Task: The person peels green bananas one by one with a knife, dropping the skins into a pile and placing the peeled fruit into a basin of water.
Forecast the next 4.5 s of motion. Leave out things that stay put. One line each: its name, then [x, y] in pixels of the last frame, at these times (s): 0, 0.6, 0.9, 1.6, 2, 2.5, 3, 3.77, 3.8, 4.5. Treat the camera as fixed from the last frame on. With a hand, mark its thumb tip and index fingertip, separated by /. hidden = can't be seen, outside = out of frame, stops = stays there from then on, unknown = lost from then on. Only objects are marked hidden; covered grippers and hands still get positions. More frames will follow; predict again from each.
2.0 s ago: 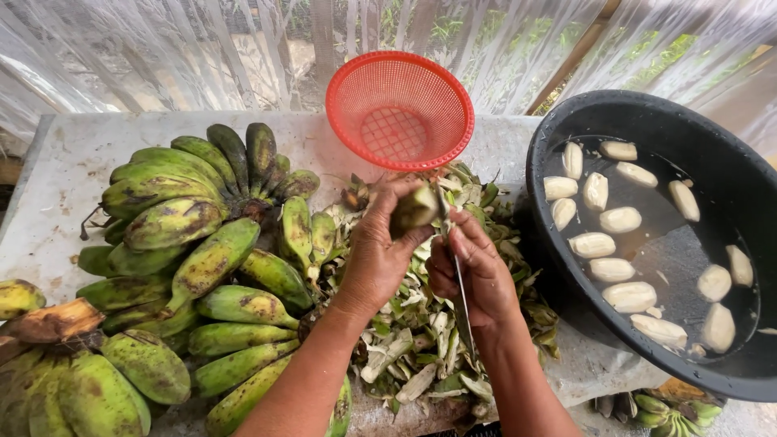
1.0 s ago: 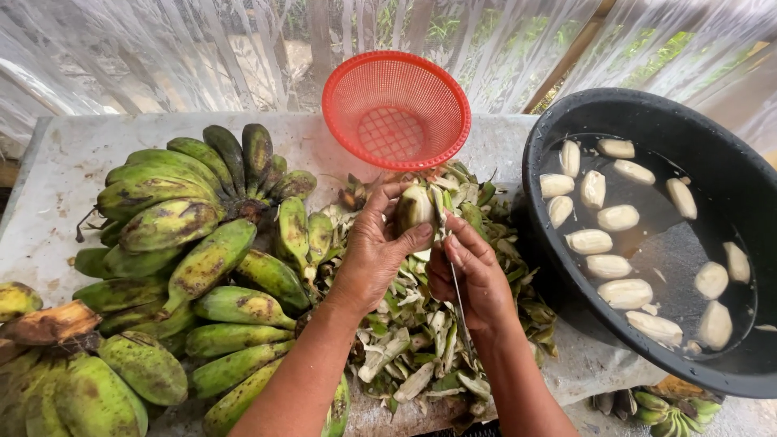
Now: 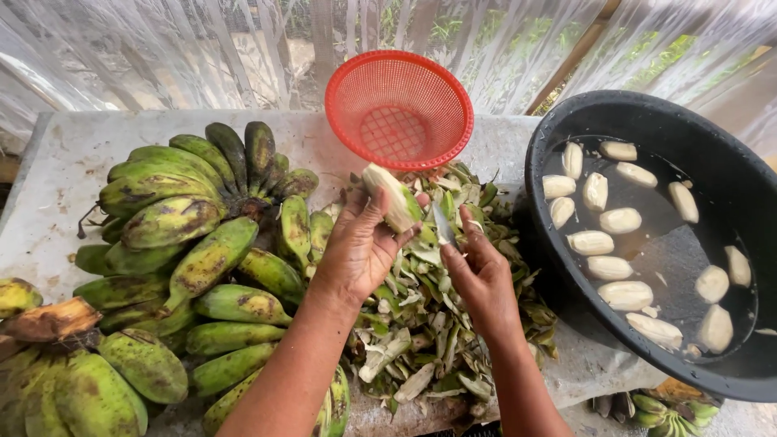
short green cooking banana: [392, 199] [401, 206] [406, 208] [411, 205] [416, 203] [391, 197] [396, 201] [404, 202] [402, 202] [417, 209]
steel kitchen knife: [452, 248] [436, 252] [458, 273] [446, 260] [449, 270] [463, 270] [434, 254] [467, 267] [468, 270] [453, 267]
left hand: [377, 193]/[383, 170] [391, 200]/[396, 180] [395, 202]/[400, 175] [406, 209]/[400, 174] [426, 219]/[415, 176] [373, 192]/[383, 169] [377, 196]/[387, 182] [397, 209]/[393, 169] [396, 208]/[392, 169] [432, 231]/[423, 184]
right hand: [444, 251]/[460, 209] [432, 252]/[432, 221] [462, 244]/[453, 243] [445, 248]/[439, 232] [463, 229]/[445, 236] [472, 237]/[429, 212] [414, 268]/[423, 216] [464, 236]/[450, 211] [466, 235]/[452, 207] [449, 246]/[436, 207]

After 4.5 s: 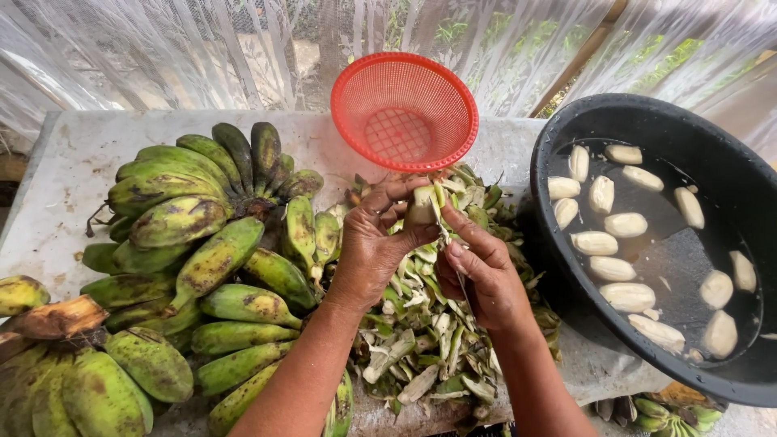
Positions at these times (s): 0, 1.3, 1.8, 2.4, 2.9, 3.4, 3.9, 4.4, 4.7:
short green cooking banana: [422, 209] [416, 212] [419, 210] [402, 197] [405, 202] [408, 203] [409, 206] [403, 203] [409, 209]
steel kitchen knife: [458, 267] [455, 269] [451, 273] [444, 269] [443, 272] [441, 271] [453, 270] [440, 267] [457, 285]
left hand: [438, 231]/[429, 184] [411, 216]/[411, 182] [425, 221]/[417, 182] [385, 195]/[395, 172] [400, 204]/[402, 173] [383, 194]/[399, 174] [386, 195]/[401, 177] [394, 196]/[405, 174] [394, 199]/[406, 173]
right hand: [454, 246]/[441, 207] [447, 254]/[437, 208] [463, 234]/[442, 232] [438, 263]/[438, 209] [443, 248]/[431, 217] [437, 267]/[438, 213] [446, 259]/[443, 223] [434, 260]/[434, 219] [473, 245]/[445, 251]

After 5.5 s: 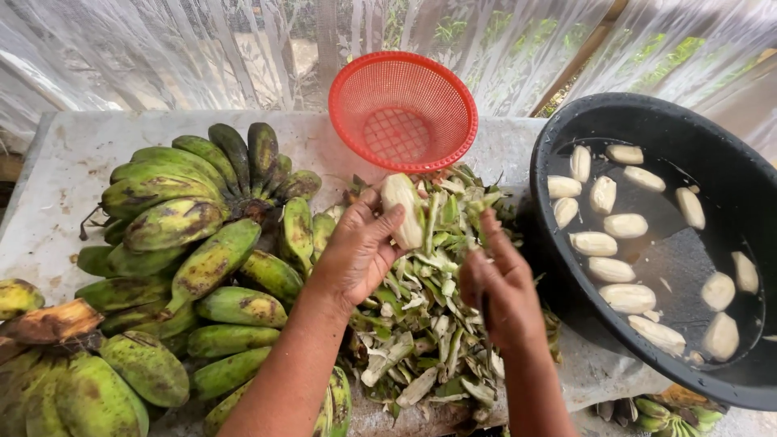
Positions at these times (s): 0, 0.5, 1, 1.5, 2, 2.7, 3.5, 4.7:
short green cooking banana: [403, 211] [430, 216] [429, 225] [419, 212] [414, 208] [421, 219] [401, 206] [418, 217]
steel kitchen knife: [483, 285] [462, 270] [469, 269] [452, 279] [442, 262] [476, 279] [428, 265] [453, 279]
left hand: [398, 205]/[402, 177] [441, 231]/[436, 196] [444, 240]/[445, 208] [419, 213]/[418, 184] [420, 213]/[413, 178] [412, 216]/[420, 187] [387, 201]/[396, 185] [419, 224]/[418, 182]
right hand: [474, 253]/[482, 208] [459, 247]/[453, 202] [475, 230]/[452, 215] [446, 260]/[444, 209] [435, 248]/[440, 205] [482, 235]/[454, 227] [415, 276]/[430, 220] [454, 249]/[442, 225]

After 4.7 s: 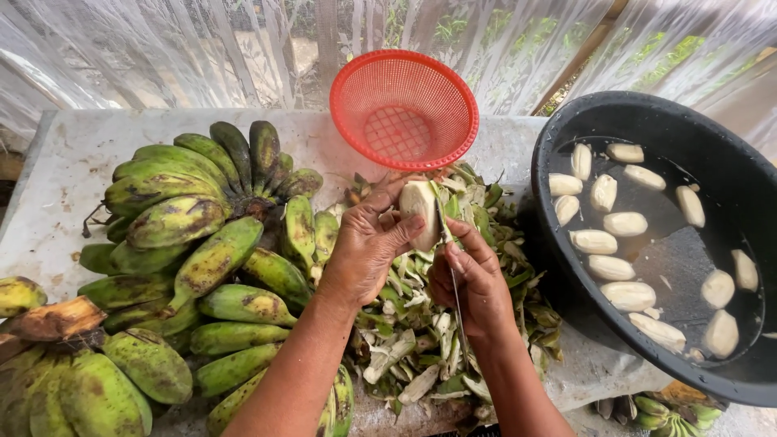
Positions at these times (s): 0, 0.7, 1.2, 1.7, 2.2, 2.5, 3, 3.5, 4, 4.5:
short green cooking banana: [419, 215] [413, 227] [406, 210] [407, 204] [412, 207] [413, 208] [423, 206] [407, 197] [407, 200] [410, 203]
steel kitchen knife: [454, 277] [474, 276] [464, 256] [430, 262] [453, 290] [447, 286] [447, 286] [472, 280] [434, 262] [465, 269]
left hand: [420, 222]/[419, 179] [399, 216]/[419, 199] [389, 199]/[408, 181] [393, 200]/[405, 181] [401, 206]/[410, 182] [403, 211]/[410, 182] [416, 215]/[419, 176] [388, 191]/[401, 164] stops
right hand: [455, 247]/[443, 223] [476, 258]/[466, 239] [455, 260]/[479, 206] [420, 277]/[430, 225] [444, 272]/[434, 229] [433, 275]/[437, 223] [457, 248]/[443, 229] [463, 251]/[481, 201] [421, 275]/[431, 221] [457, 261]/[450, 215]

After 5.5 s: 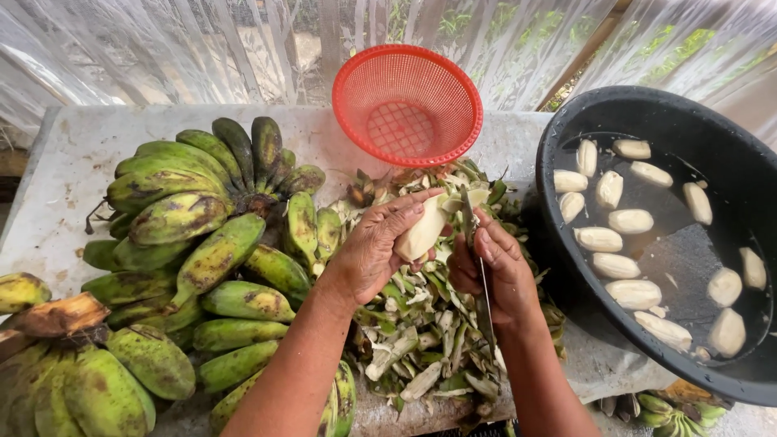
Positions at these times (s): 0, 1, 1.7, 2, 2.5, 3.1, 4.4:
short green cooking banana: [421, 228] [411, 234] [411, 224] [413, 230] [404, 211] stops
steel kitchen knife: [478, 267] [436, 265] [483, 275] [451, 256] [469, 264] [433, 249] [434, 248]
left hand: [415, 209]/[439, 195] [402, 204]/[431, 205] [398, 196]/[426, 191] [405, 203]/[431, 209] [389, 190]/[412, 176] [398, 197]/[413, 185] [387, 191]/[409, 184]
right hand: [484, 234]/[464, 213] [432, 273]/[446, 208] [486, 237]/[459, 206] [445, 255]/[446, 218] [458, 245]/[436, 230] [425, 253]/[418, 238] [426, 254]/[420, 258]

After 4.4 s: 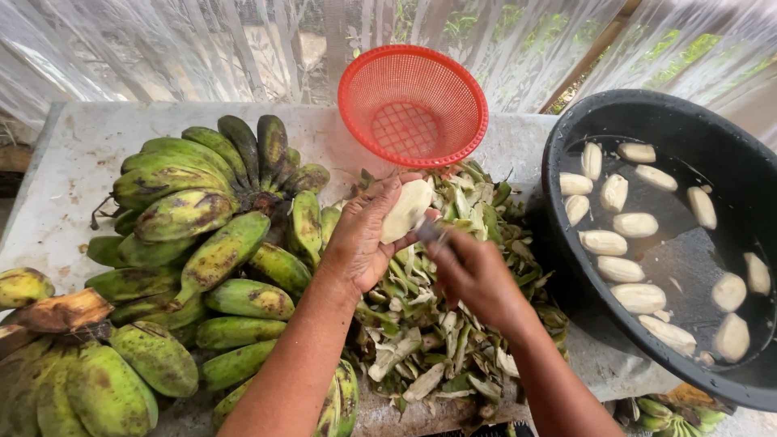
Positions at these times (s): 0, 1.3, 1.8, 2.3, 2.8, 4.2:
steel kitchen knife: [439, 243] [425, 231] [428, 237] [449, 223] [446, 241] [406, 242]
left hand: [393, 185]/[415, 178] [381, 182]/[404, 173] [392, 186]/[406, 174] [393, 190]/[408, 188] [395, 188]/[415, 183] [372, 177]/[403, 173]
right hand: [431, 249]/[424, 253] [420, 238]/[421, 248] [419, 244]/[417, 235] [435, 218]/[436, 239] [436, 224]/[433, 241] [404, 249]/[409, 245]

